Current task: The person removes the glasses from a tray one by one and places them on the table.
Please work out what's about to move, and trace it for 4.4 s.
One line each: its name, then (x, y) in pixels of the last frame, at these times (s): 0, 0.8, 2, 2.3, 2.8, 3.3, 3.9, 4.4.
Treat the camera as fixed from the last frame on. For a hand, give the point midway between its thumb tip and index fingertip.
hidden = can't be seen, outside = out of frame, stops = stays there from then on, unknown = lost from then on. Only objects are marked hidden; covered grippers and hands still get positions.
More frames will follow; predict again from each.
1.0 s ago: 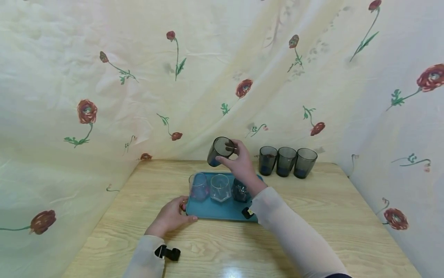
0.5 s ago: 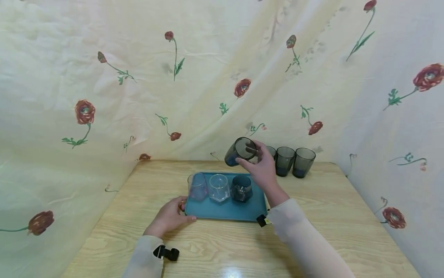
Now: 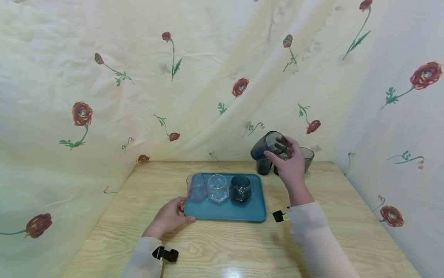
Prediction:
tall smoky gray tumbler: (268, 146) (306, 143) (328, 163) (324, 170) (324, 169) (322, 165) stops
right hand: (281, 143) (316, 139) (340, 156) (336, 162) (335, 163) (333, 163) (334, 166) (339, 163)

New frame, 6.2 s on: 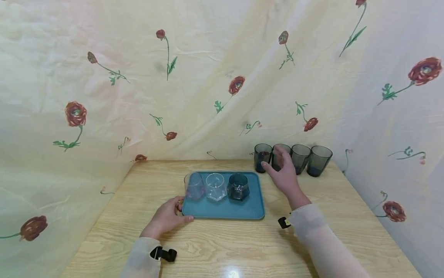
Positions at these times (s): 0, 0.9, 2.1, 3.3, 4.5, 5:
short dark faceted glass: (238, 187) (238, 187) (239, 187) (256, 175) (272, 172) (272, 172)
right hand: (277, 154) (249, 175) (245, 183) (264, 172) (280, 168) (280, 169)

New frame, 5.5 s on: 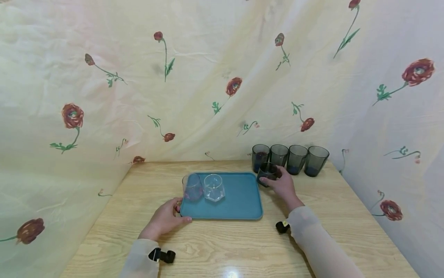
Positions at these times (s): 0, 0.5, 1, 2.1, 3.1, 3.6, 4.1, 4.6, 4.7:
right hand: (276, 171) (276, 171) (275, 171) (257, 164) (224, 181) (221, 185) (222, 185) (225, 181) (226, 181)

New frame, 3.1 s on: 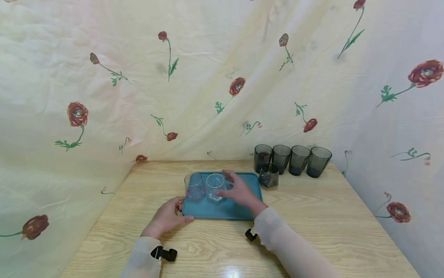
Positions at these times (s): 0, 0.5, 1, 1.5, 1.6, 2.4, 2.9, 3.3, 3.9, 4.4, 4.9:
short clear faceted glass: (216, 188) (216, 188) (217, 187) (220, 184) (221, 183) (235, 174) (255, 161) (269, 157) (292, 159) (298, 162) (296, 168)
right hand: (226, 180) (223, 185) (224, 184) (228, 181) (228, 180) (243, 174) (263, 160) (279, 154) (302, 153) (307, 159) (306, 165)

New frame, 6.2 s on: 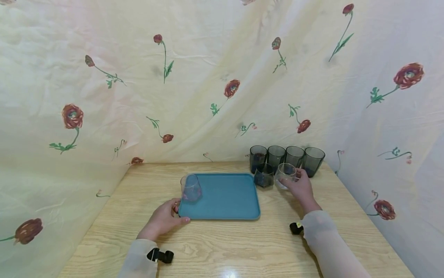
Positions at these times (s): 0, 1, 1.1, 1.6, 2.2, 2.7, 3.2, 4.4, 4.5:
right hand: (295, 173) (295, 173) (295, 171) (292, 158) (260, 162) (232, 171) (213, 178) (197, 185) (197, 185)

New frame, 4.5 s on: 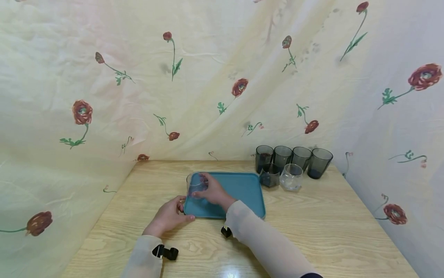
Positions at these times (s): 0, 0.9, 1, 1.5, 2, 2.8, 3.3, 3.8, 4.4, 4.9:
short pink faceted glass: (197, 187) (210, 179) (213, 178) (225, 175) (250, 167) (287, 156) (309, 157) (322, 163) (317, 177) (315, 182)
right hand: (202, 184) (215, 177) (218, 177) (232, 174) (257, 167) (296, 154) (318, 153) (332, 159) (327, 171) (323, 176)

